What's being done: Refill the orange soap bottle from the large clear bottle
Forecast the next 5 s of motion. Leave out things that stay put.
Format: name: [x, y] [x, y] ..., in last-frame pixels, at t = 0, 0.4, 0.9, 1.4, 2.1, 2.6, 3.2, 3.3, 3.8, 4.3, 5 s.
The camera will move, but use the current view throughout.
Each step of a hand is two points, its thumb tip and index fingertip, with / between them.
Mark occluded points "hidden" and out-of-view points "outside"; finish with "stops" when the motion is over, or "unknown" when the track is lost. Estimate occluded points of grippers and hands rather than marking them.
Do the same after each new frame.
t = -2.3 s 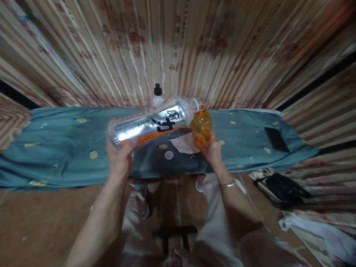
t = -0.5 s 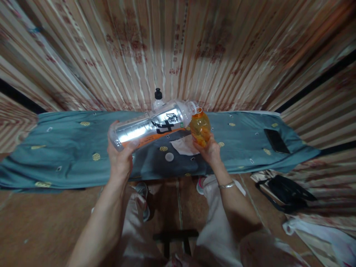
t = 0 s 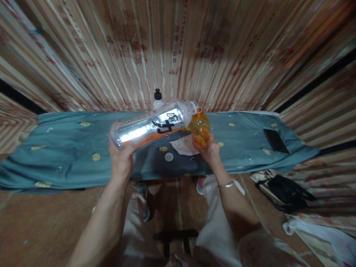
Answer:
large clear bottle with silver label: [152, 126] [153, 125] [152, 126] [153, 127] [155, 124] [158, 120] [155, 122] [155, 121] stops
left hand: [139, 139]/[123, 125] [140, 140]/[120, 122] [140, 139]/[122, 126] [140, 138]/[124, 126] [141, 134]/[128, 122] [144, 128]/[131, 114] [143, 131]/[129, 117] [144, 131]/[130, 116] [144, 131]/[128, 116] [142, 131]/[126, 115] [145, 130]/[129, 113]

